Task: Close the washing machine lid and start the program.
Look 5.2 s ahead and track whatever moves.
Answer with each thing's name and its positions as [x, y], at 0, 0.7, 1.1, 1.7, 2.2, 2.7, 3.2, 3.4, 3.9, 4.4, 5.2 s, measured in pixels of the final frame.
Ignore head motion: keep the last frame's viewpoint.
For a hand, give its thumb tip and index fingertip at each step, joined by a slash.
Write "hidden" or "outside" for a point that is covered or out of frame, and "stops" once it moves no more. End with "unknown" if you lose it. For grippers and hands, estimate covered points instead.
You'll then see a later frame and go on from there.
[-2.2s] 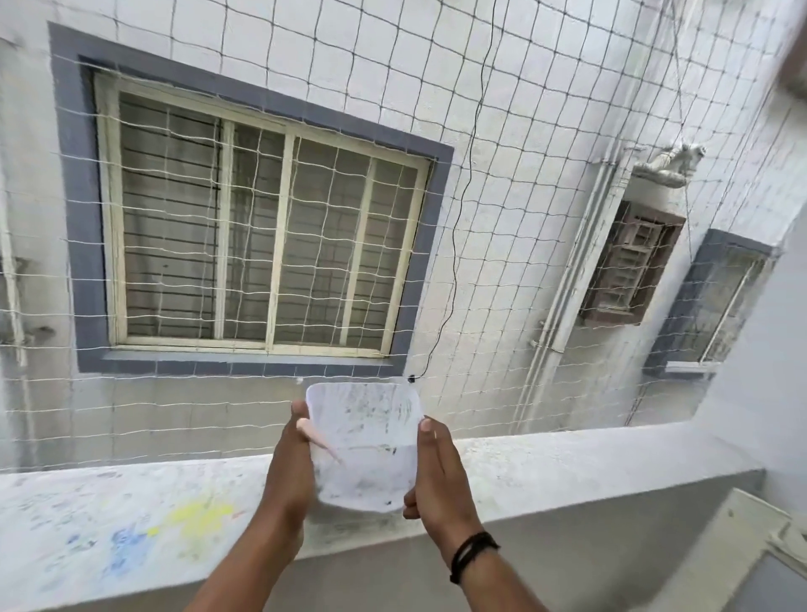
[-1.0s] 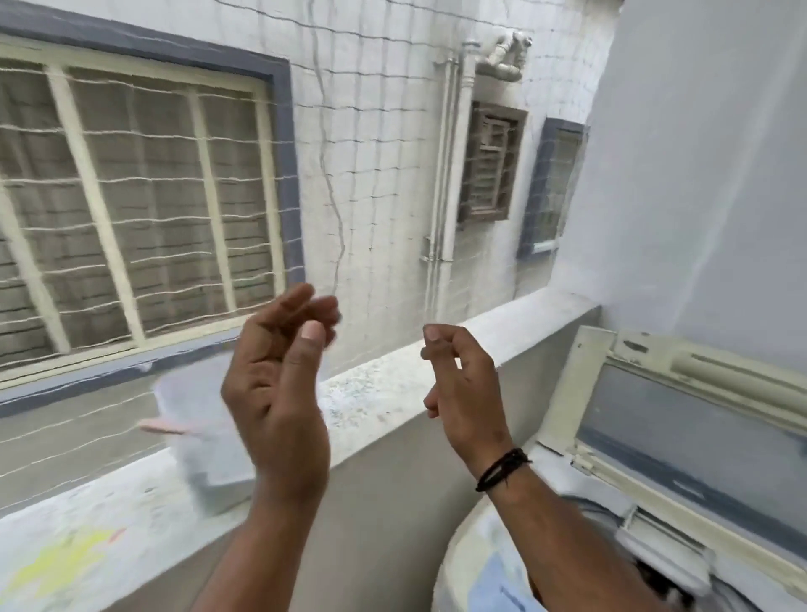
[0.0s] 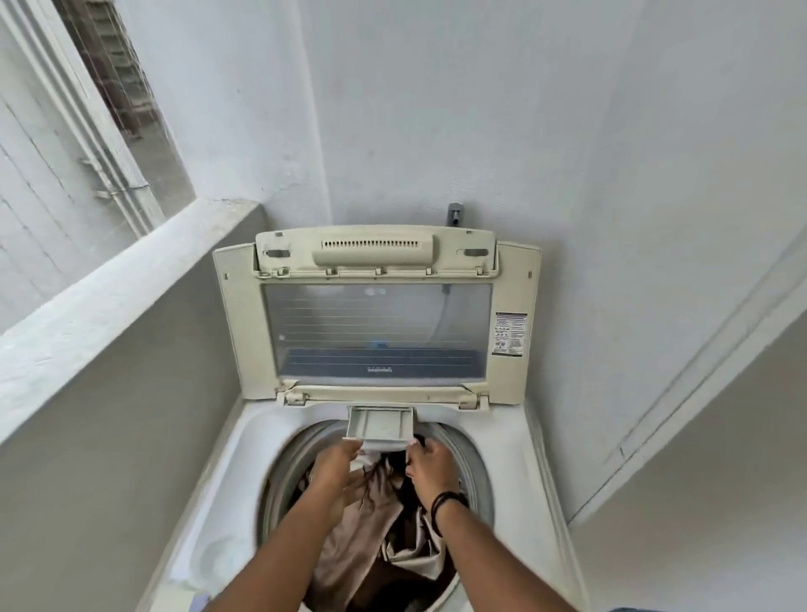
washing machine lid with window: [378, 318] [378, 318] [378, 318] [378, 318] [378, 318] [381, 316] [377, 326] [374, 338] [370, 427] [373, 485] [362, 486]
left hand: [362, 442]/[366, 452] [363, 434]/[363, 422] [359, 432]/[358, 419] [362, 423]/[358, 405] [349, 295]/[340, 291] [355, 267]/[331, 224] [333, 289]/[316, 241] [326, 322]/[313, 269] [292, 505]/[297, 482] outside [321, 601]/[347, 583]
right hand: [410, 442]/[407, 460] [407, 429]/[404, 430] [404, 432]/[402, 430] [403, 427]/[396, 419] [391, 303]/[384, 309] [395, 263]/[420, 230] [408, 290]/[417, 243] [406, 316]/[407, 267] [397, 536]/[403, 483] outside outside

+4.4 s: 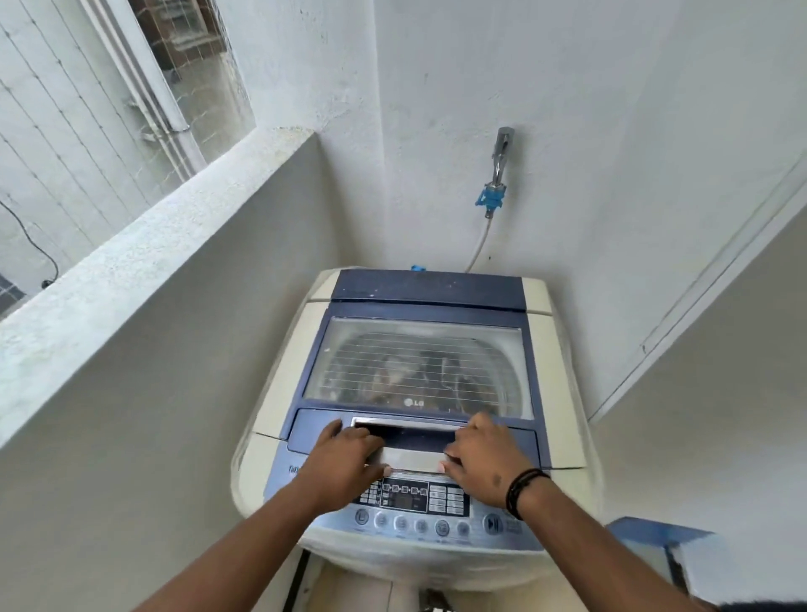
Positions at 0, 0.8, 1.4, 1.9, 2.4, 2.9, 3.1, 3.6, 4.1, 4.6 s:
left hand: [391, 466]/[368, 466] [379, 451]/[399, 441] [380, 451]/[399, 441] [381, 451]/[398, 441] [381, 451]/[397, 441] [380, 451]/[397, 441] [380, 451]/[397, 441] [382, 451]/[398, 441] [382, 451]/[398, 440] [375, 452]/[397, 441]
right hand: [439, 460]/[461, 475] [460, 482]/[462, 460] [468, 572]/[512, 516] [486, 568]/[510, 515] [481, 573]/[510, 508] [483, 574]/[510, 508] [484, 575]/[510, 508] [422, 572]/[445, 516] [375, 586]/[384, 514] [382, 600]/[384, 517]

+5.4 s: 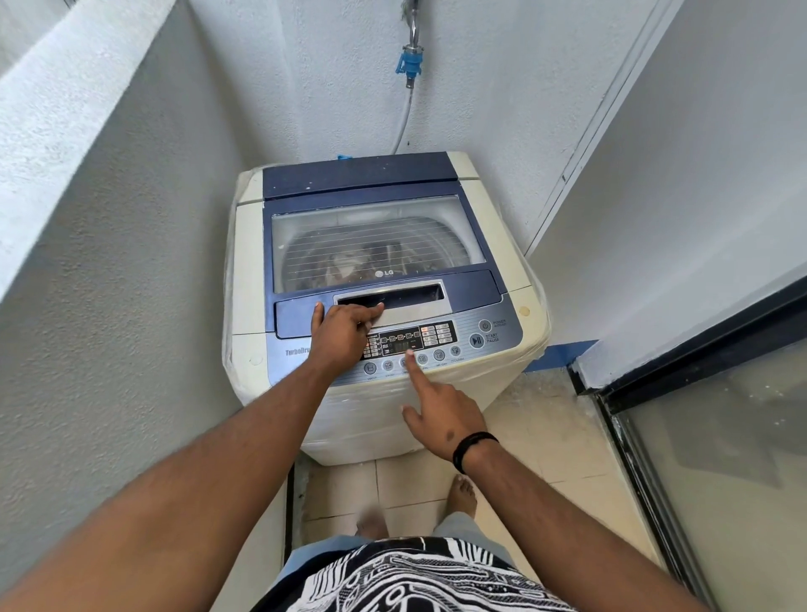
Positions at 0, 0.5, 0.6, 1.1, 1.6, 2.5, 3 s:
right hand: [406, 401]/[412, 346] [470, 394]/[487, 337] [468, 394]/[482, 336] [468, 372]/[478, 332] [484, 390]/[494, 359] [475, 406]/[494, 349] [471, 402]/[492, 343]

